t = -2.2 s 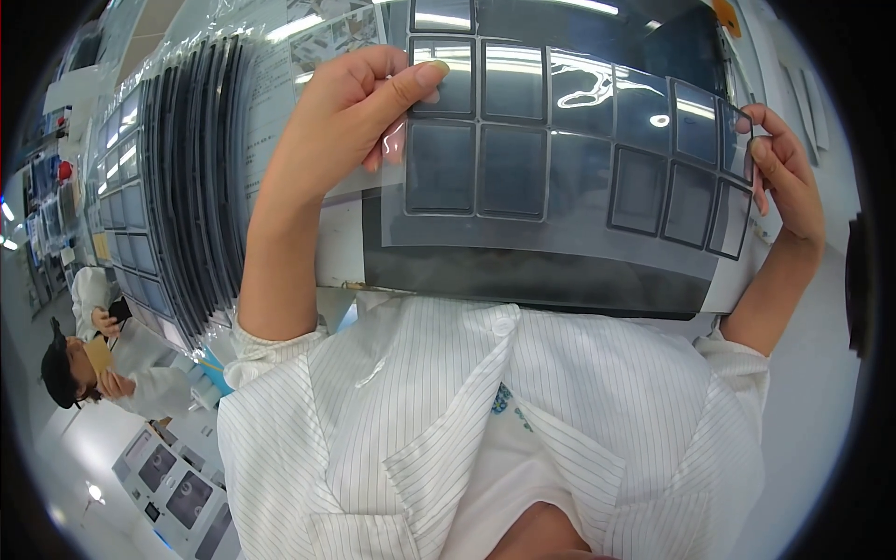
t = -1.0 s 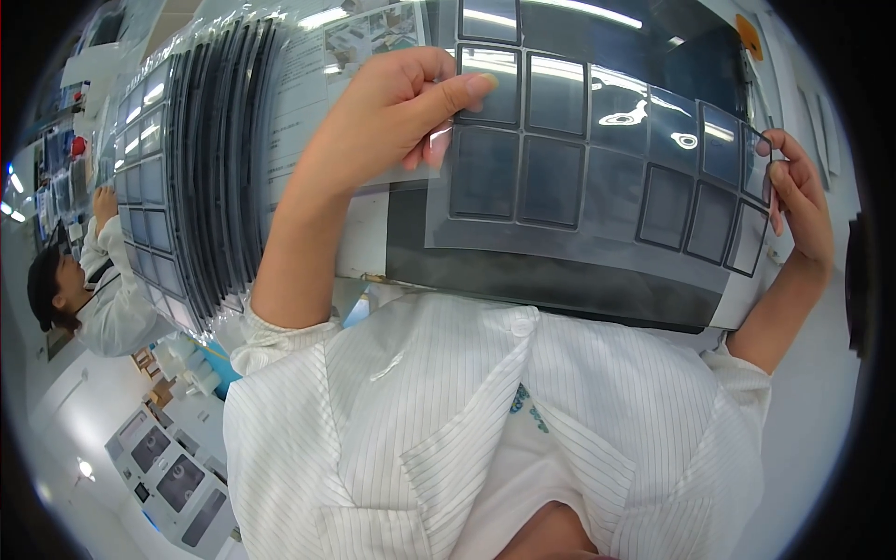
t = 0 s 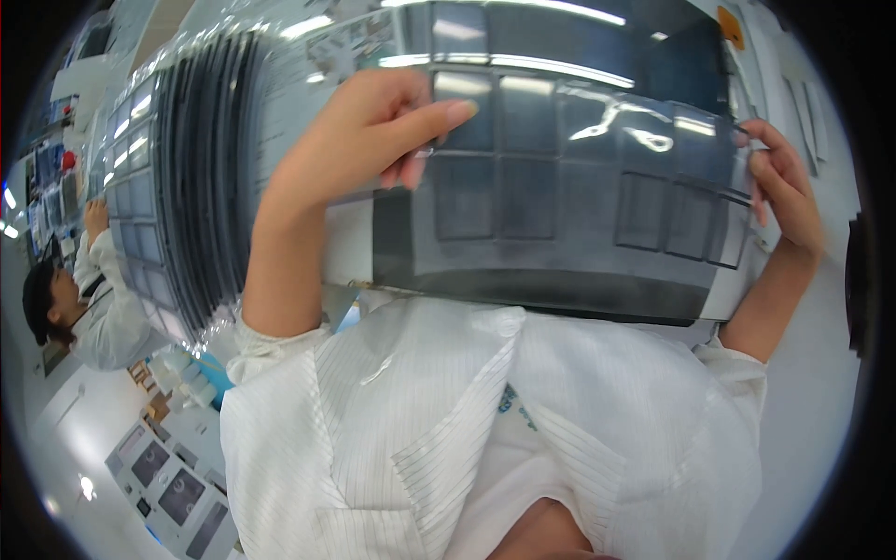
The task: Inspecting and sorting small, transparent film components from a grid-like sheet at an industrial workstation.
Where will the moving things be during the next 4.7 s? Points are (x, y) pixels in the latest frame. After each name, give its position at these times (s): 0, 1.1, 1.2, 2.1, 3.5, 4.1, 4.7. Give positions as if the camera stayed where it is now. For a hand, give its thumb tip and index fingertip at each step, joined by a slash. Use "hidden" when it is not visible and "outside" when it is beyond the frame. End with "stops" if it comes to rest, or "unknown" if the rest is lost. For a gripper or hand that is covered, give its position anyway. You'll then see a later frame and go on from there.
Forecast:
clear film strip with five black frames: (588, 204) (549, 199) (548, 197) (543, 207) (554, 234) (561, 236) (577, 237)
clear film strip with four black frames: (599, 126) (561, 129) (560, 128) (559, 139) (565, 161) (568, 159) (583, 156)
single black-framed film piece: (459, 31) (441, 40) (446, 43) (400, 123) (443, 64) (437, 71) (454, 67)
small metal craft knife: hidden (758, 231) (758, 231) (738, 150) (733, 157) (743, 155) (749, 156)
left hand: (465, 109)/(420, 139) (419, 127)/(388, 124) (426, 126)/(404, 124) (402, 158)/(406, 152) (420, 116)/(426, 129) (425, 104)/(422, 140) (430, 89)/(442, 135)
right hand: (749, 152)/(734, 130) (764, 128)/(757, 121) (758, 159)/(757, 145) (720, 141)/(717, 145) (713, 155)/(716, 179) (713, 156)/(703, 156) (721, 161)/(712, 155)

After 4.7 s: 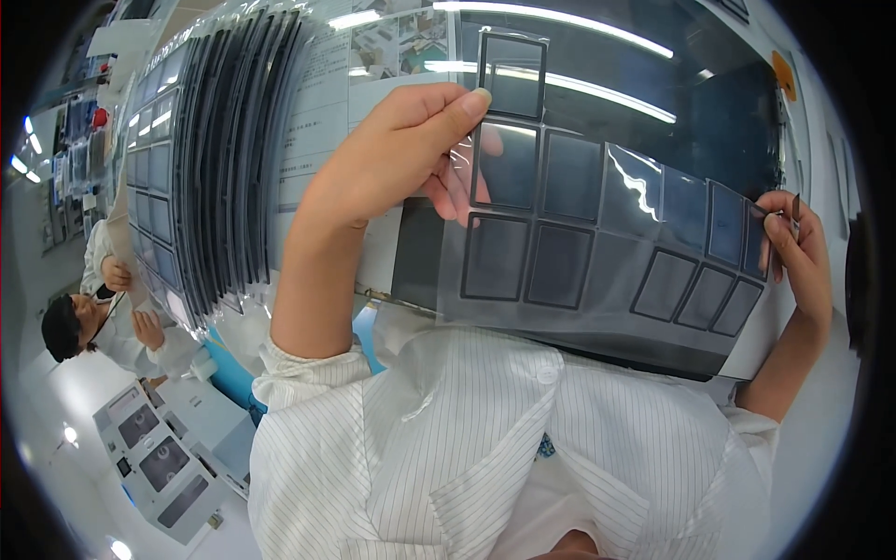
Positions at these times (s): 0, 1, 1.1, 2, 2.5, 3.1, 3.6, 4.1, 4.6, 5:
clear film strip with five black frames: (616, 276) (615, 276) (614, 275) (614, 280) (619, 304) (625, 311) (593, 274) (596, 262) (572, 301) (566, 304)
clear film strip with four black frames: (636, 192) (638, 193) (639, 193) (639, 205) (648, 230) (648, 237) (619, 199) (627, 202) (601, 246) (593, 247)
single black-framed film piece: (512, 76) (512, 77) (514, 73) (512, 81) (528, 109) (534, 118) (506, 83) (510, 94) (484, 143) (463, 154)
small metal craft knife: (795, 214) (794, 219) (795, 219) (779, 225) (778, 247) (776, 249) (771, 235) (782, 232) (773, 265) (782, 243)
left hand: (488, 94)/(493, 146) (487, 91)/(500, 134) (486, 85)/(501, 130) (482, 94)/(495, 142) (501, 117)/(504, 171) (504, 133)/(505, 184) (479, 97)/(457, 145) (453, 212)/(439, 217) (440, 275)/(436, 263) (429, 287)/(413, 251)
right hand: (766, 215)/(757, 207) (768, 215)/(760, 211) (768, 216)/(760, 213) (764, 222)/(759, 218) (763, 250)/(764, 244) (762, 252)/(764, 246) (751, 232)/(747, 222) (747, 225)/(743, 214) (736, 270)/(744, 261) (748, 243)/(755, 239)

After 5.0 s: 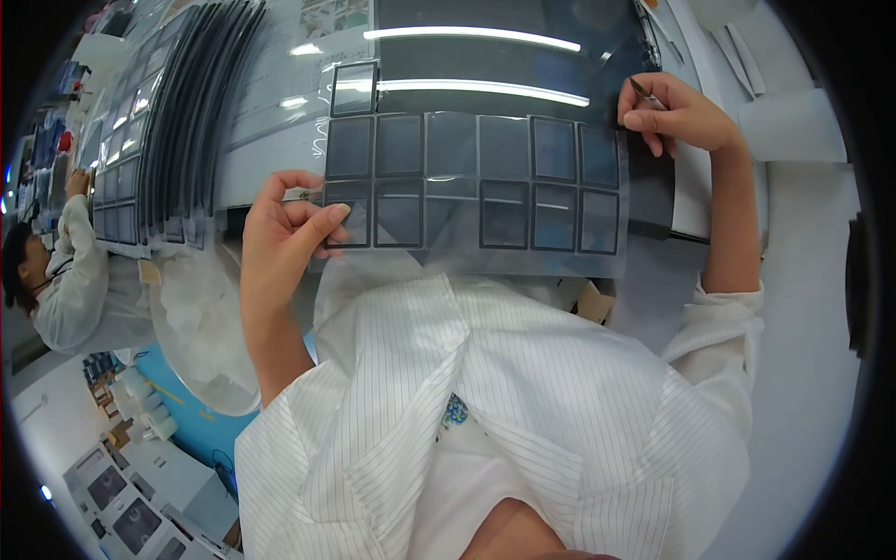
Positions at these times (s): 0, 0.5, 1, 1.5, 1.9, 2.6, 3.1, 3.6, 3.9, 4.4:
clear film strip with five black frames: (468, 214) (454, 208) (443, 222) (443, 232) (446, 231) (446, 225) (454, 220) (461, 217) stops
clear film strip with four black frames: (472, 146) (457, 145) (427, 155) hidden hidden (417, 161) (441, 155) (457, 150) stops
single black-framed film piece: (354, 88) (346, 87) (330, 107) (322, 112) (318, 111) (327, 112) (342, 104) (352, 96) (355, 94) (348, 98)
small metal craft knife: (647, 95) (593, 57) (390, 173) (363, 179) (342, 180) (421, 172) (482, 175) (493, 149) (488, 100) (473, 112)
left hand: (339, 208)/(325, 186) (337, 200)/(329, 134) (349, 220)/(347, 143) (354, 219)/(353, 140) (353, 210)/(359, 151) (353, 216)/(352, 137) (353, 211)/(350, 134) (352, 208)/(350, 136) (359, 211)/(347, 143) (333, 227)/(362, 211)
right hand: (625, 120)/(635, 122) (610, 82)/(591, 73) (407, 174)/(380, 168) (368, 183)/(346, 179) (351, 179)/(349, 174) (420, 176)/(412, 171) (485, 175)/(476, 169) (516, 140)/(513, 132) (493, 114)/(490, 91) (482, 122)/(473, 99)

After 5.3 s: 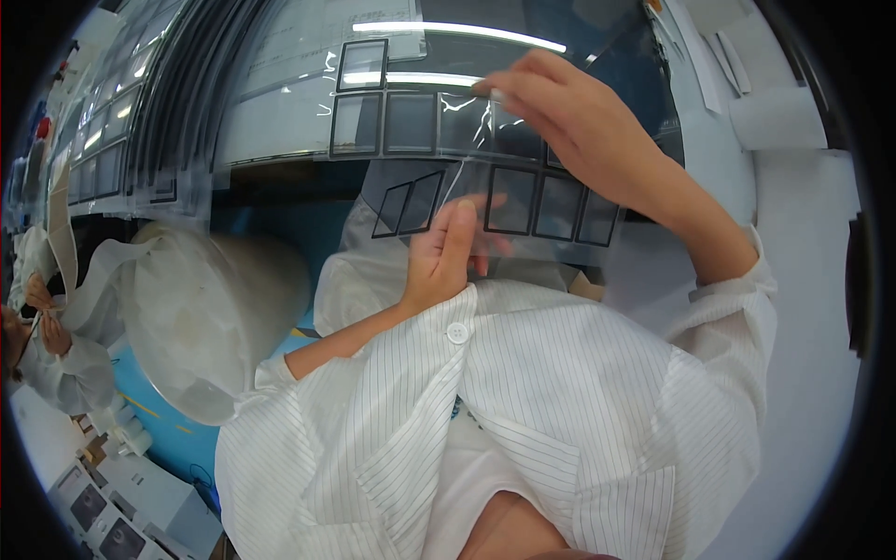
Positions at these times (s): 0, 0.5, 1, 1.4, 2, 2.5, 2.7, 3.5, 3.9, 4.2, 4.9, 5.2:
clear film strip with five black frames: (473, 199) (459, 201) (453, 203) (452, 202) (456, 205) (461, 203) (457, 202) (493, 228) outside outside outside outside
small metal craft knife: (493, 94) (501, 157) (483, 155) (524, 155) (542, 165) (522, 167) (560, 174) (675, 138) (689, 89) (689, 49) outside outside
left hand: (463, 206)/(491, 199) (454, 198)/(488, 202) (455, 200)/(488, 202) (453, 198)/(487, 200) (469, 202)/(494, 204) (497, 214)/(499, 210) (494, 212)/(495, 208) (491, 275)/(503, 256) (481, 85)/(479, 37) outside outside outside
right hand: (514, 104)/(497, 81) (524, 166)/(508, 154) (515, 167)/(498, 154) (524, 164)/(507, 152) (539, 170)/(526, 159) (537, 173)/(524, 163) (562, 178)/(550, 168) (647, 163)/(640, 139) (710, 103)/(640, 111) (644, 47)/(635, 46) outside outside

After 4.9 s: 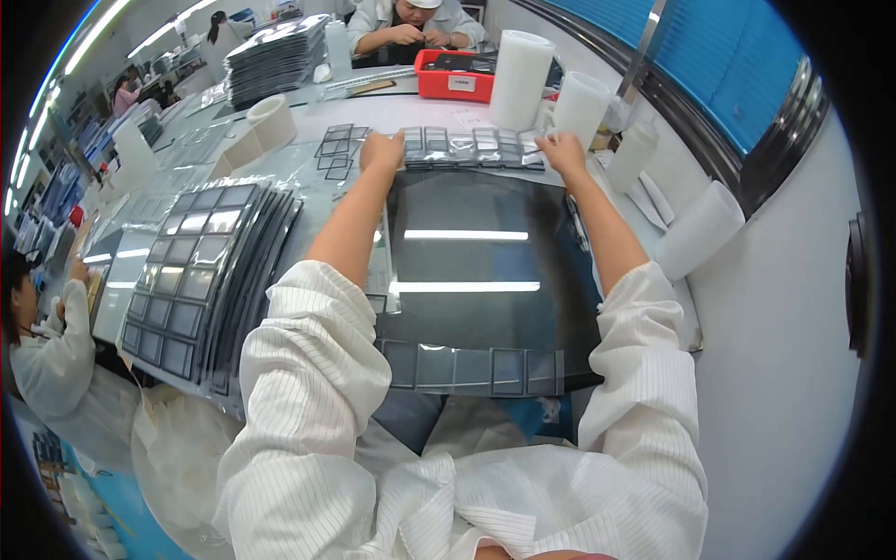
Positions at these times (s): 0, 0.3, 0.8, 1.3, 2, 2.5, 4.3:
clear film strip with five black frames: (466, 146) (484, 151) stops
clear film strip with four black frames: (455, 368) (455, 368) (459, 357) (470, 357) (460, 383) (453, 397) (469, 401)
single black-framed film piece: (375, 308) (375, 308) (376, 305) (387, 309) (384, 335) (391, 332) (375, 337)
small metal craft knife: (552, 132) (555, 181) (523, 395) (549, 357) (404, 357) (375, 373) (408, 337)
left hand: (402, 139)/(387, 148) (427, 175)/(412, 173) (381, 430)/(380, 421) (367, 362)/(342, 350) (374, 388)/(366, 343) (380, 397)/(372, 345) (379, 416)/(356, 352)
right hand: (534, 139)/(543, 142) (534, 195)/(536, 188) (530, 387)/(512, 359) (539, 353)/(534, 348) (429, 356)/(407, 352) (397, 372)/(376, 369) (403, 355)/(390, 322)

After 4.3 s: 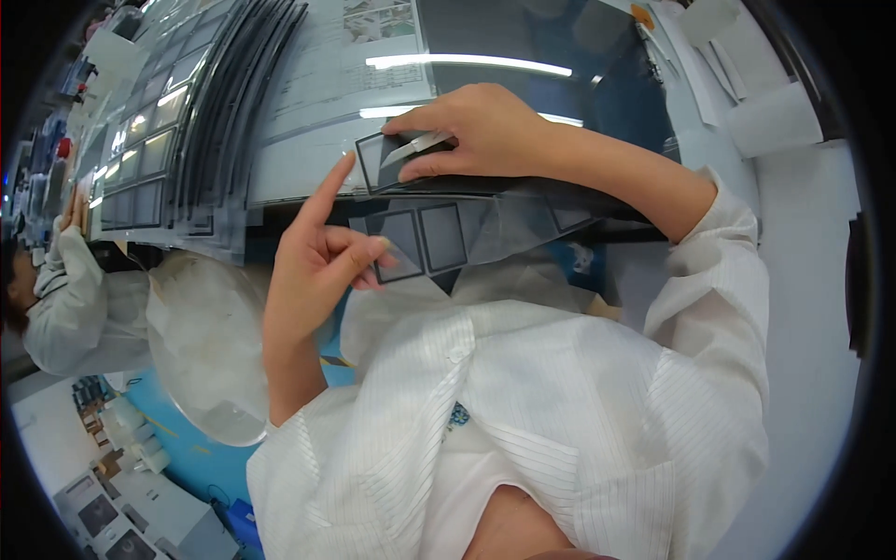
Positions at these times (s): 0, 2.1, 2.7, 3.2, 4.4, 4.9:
clear film strip with four black frames: (497, 227) outside outside outside stops
single black-framed film piece: (382, 160) (370, 169) (370, 169) (370, 169) (456, 86) (502, 38)
small metal craft knife: (417, 146) outside outside (542, 4) (516, 50) (574, 41)
left hand: (379, 247)/(350, 168) outside outside outside (431, 99)/(445, 67) (496, 15)/(492, 17)
right hand: (411, 167)/(394, 129) outside outside (541, 25)/(541, 9) (492, 66)/(482, 98) (540, 29)/(527, 40)

